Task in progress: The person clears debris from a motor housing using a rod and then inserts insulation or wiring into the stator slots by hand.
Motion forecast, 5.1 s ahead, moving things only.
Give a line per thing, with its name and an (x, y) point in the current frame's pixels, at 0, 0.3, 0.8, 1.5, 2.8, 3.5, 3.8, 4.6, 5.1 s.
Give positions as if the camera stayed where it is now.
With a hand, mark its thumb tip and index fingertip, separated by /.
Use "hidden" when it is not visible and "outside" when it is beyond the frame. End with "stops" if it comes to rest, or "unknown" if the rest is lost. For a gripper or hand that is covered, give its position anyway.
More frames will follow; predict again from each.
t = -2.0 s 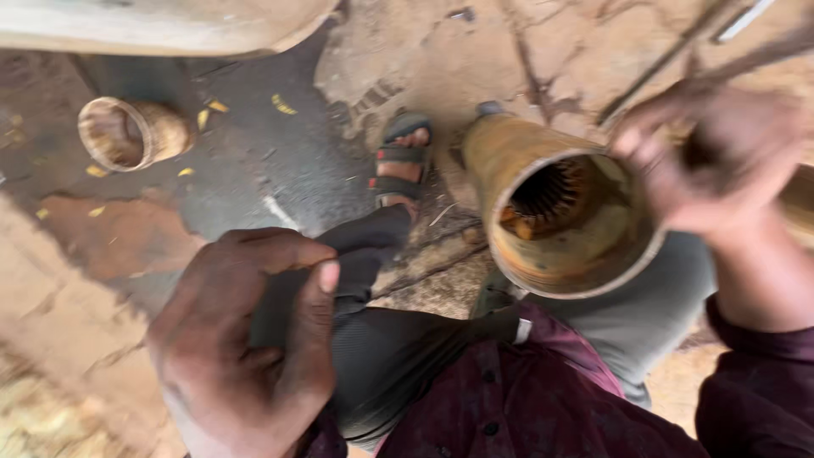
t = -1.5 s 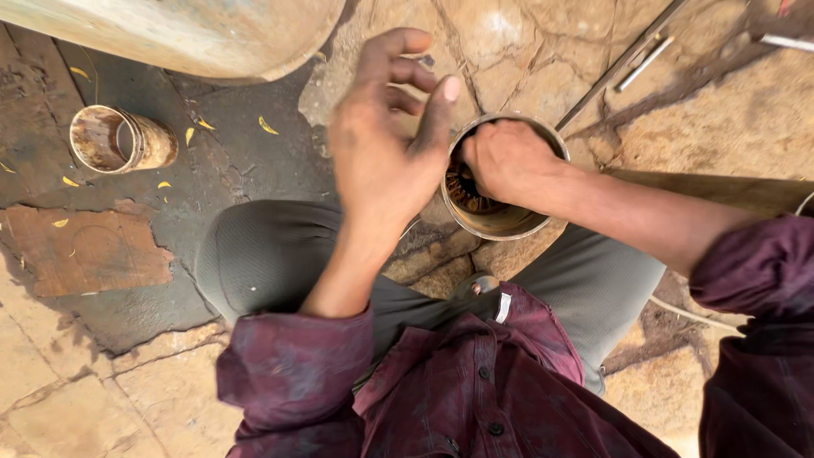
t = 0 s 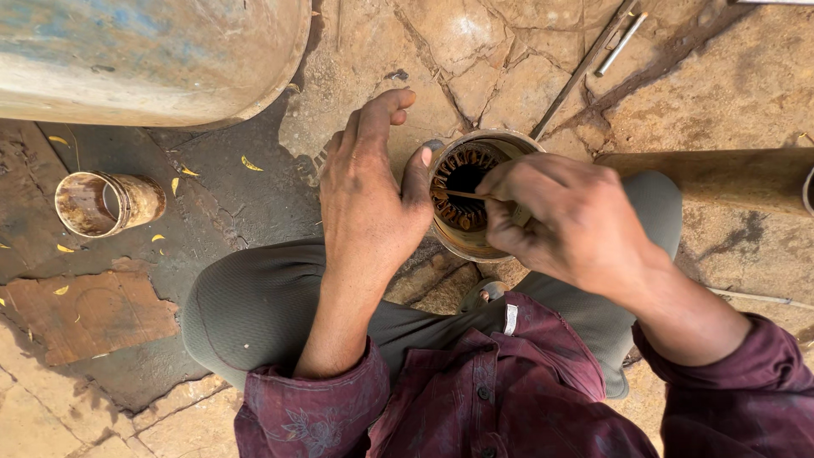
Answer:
thin brown rod: (468, 195) (479, 185) (472, 178) (494, 158) (500, 155) (505, 157) (507, 158) (494, 156) (491, 156)
left hand: (421, 157)/(401, 97) (415, 151)/(395, 96) (412, 151)/(390, 96) (412, 148)/(395, 94) (418, 146)/(395, 93) (420, 147)/(399, 94) (423, 155)/(405, 104) (429, 149)/(410, 100) (454, 155)/(453, 112)
right hand: (505, 201)/(516, 202) (530, 186)/(546, 196) (508, 178)/(525, 176) (545, 148)/(556, 153) (536, 150)/(550, 154) (486, 176)/(495, 174) (540, 154)/(548, 162) (525, 164)/(537, 163) (487, 156)/(492, 147)

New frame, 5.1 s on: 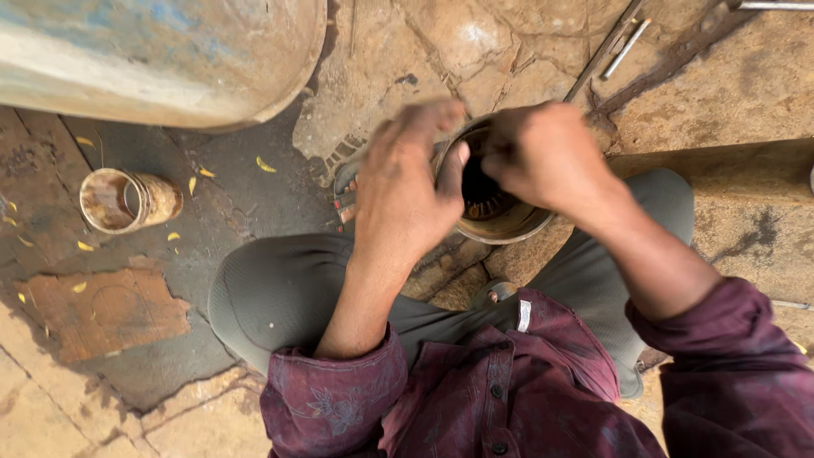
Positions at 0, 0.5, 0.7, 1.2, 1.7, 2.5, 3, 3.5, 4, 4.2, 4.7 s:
thin brown rod: (498, 154) (495, 154) (493, 154) (491, 135) hidden hidden (531, 157) (531, 151) (520, 153) (528, 155) hidden
left hand: (463, 152)/(462, 110) (511, 148)/(512, 133) (499, 138)/(499, 131) (501, 140)/(497, 135) (492, 155)/(491, 148) (498, 98)/(493, 112) (485, 77)/(496, 120) (482, 76)/(496, 115) (482, 72)/(487, 130) (478, 74)/(488, 126) (474, 74)/(478, 137)
right hand: (494, 155)/(499, 145) (547, 93)/(558, 85) (554, 106)/(560, 92) (549, 132)/(556, 113) (526, 139)/(538, 111) (548, 148)/(552, 150) (582, 135)/(576, 146) (572, 140)/(567, 144) (555, 146)/(538, 143) (565, 139)/(560, 143) (540, 155)/(529, 148)

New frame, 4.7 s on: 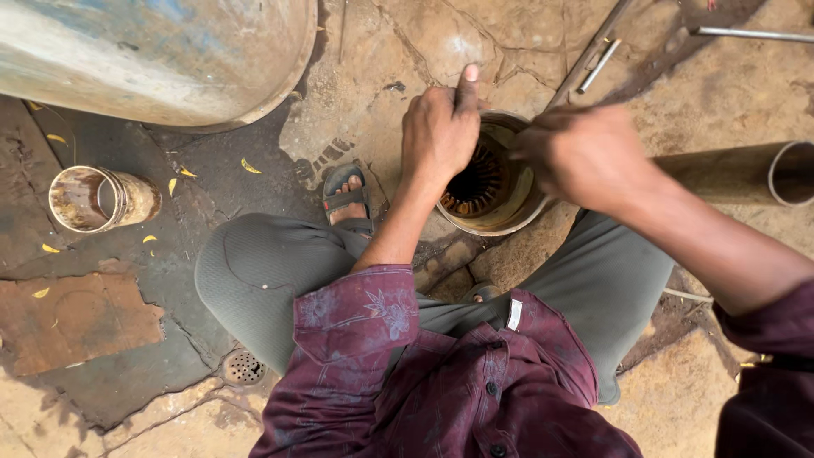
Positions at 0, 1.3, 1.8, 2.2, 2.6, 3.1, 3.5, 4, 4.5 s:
thin brown rod: hidden hidden (535, 163) (533, 165) (535, 170) (538, 178) (534, 173) (533, 182) (533, 192)
left hand: (469, 69)/(471, 131) (475, 66)/(483, 111) (478, 77)/(474, 137) (484, 75)/(479, 135) (482, 76)/(483, 123) (486, 77)/(488, 129) (487, 77)/(485, 136) (486, 78)/(487, 135) (487, 82)/(481, 143)
right hand: (530, 144)/(520, 138) (554, 156)/(542, 159) (572, 155)/(578, 163) (558, 167)/(570, 164) (544, 197)/(542, 178) (569, 178)/(579, 177) (561, 172)/(574, 175) (548, 173)/(553, 170) (563, 189)/(583, 200)

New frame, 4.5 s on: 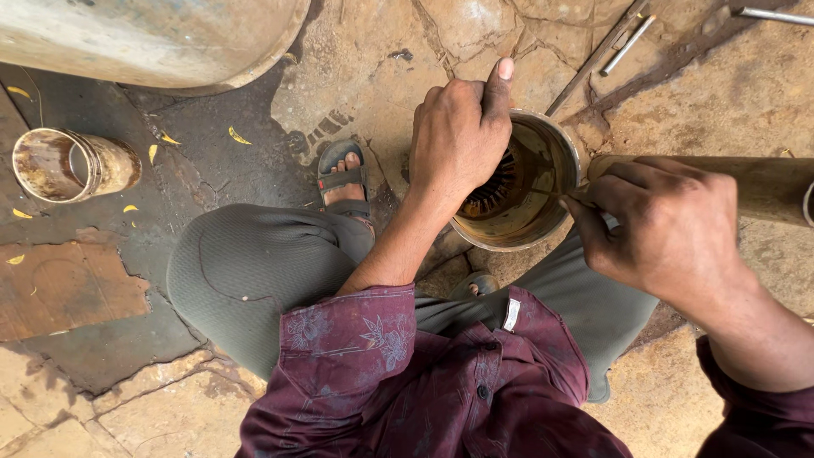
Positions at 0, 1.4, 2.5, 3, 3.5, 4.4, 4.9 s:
thin brown rod: (547, 193) (535, 198) (545, 189) (533, 207) (520, 226) (501, 217) (509, 215)
left hand: (506, 64)/(492, 134) (497, 65)/(495, 128) (499, 65)/(497, 121) (499, 65)/(500, 115) stops
right hand: (582, 193)/(603, 207) (566, 195)/(584, 205) (578, 180)/(595, 190) (538, 226)/(553, 214) (543, 234)/(564, 245) (529, 225)/(552, 236) (513, 228)/(535, 229)

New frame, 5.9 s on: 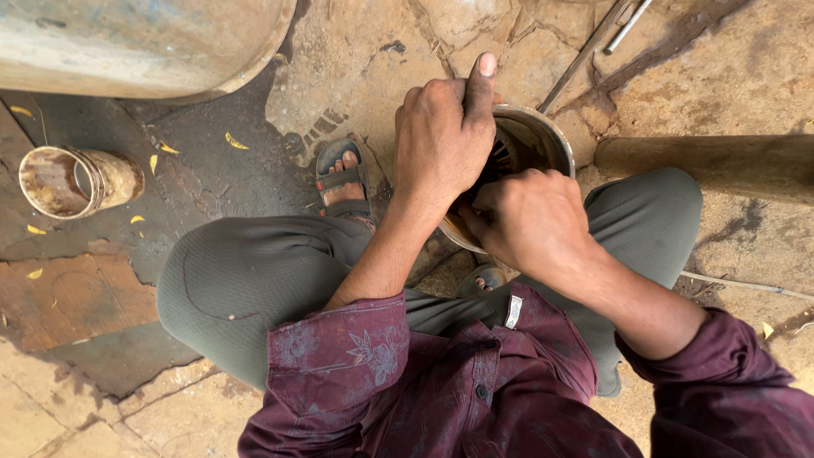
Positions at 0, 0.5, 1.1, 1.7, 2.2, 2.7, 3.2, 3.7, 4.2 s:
thin brown rod: (483, 205) (483, 199) (473, 200) (477, 197) hidden hidden hidden (482, 187) (477, 183)
left hand: (490, 61)/(495, 111) (488, 66)/(488, 119) (486, 60)/(492, 106) (487, 62)/(491, 110) (489, 61)/(490, 111) (485, 57)/(483, 127) (474, 52)/(488, 103) (477, 49)/(491, 100) (480, 45)/(493, 102)
right hand: (469, 218)/(491, 210) (511, 208)/(537, 208) (497, 211)/(510, 212) (509, 205)/(522, 210) (503, 200)/(499, 202) (483, 252)/(487, 238) (494, 208)/(498, 207) (521, 186)/(536, 195) (506, 188)/(527, 193)

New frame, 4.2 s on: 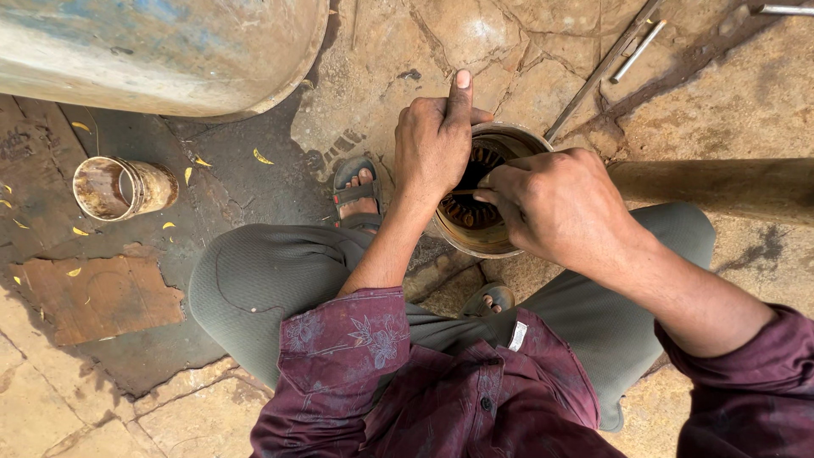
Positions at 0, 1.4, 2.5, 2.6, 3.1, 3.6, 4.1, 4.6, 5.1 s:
thin brown rod: (467, 192) (534, 156) (509, 161) (516, 164) (544, 177) (530, 181) (530, 180) (506, 185) (542, 196)
left hand: (467, 71)/(484, 121) (464, 78)/(480, 126) (481, 76)/(491, 135) (479, 75)/(491, 133) (480, 75)/(489, 139) (483, 84)/(482, 145) stops
right hand: (493, 197)/(512, 202) (570, 143)/(574, 157) (549, 155)/(548, 158) (533, 152)/(555, 170) (594, 179)/(615, 184) (565, 188)/(589, 194) (557, 179)/(578, 186) (531, 183)/(538, 186) (567, 202)/(593, 210)

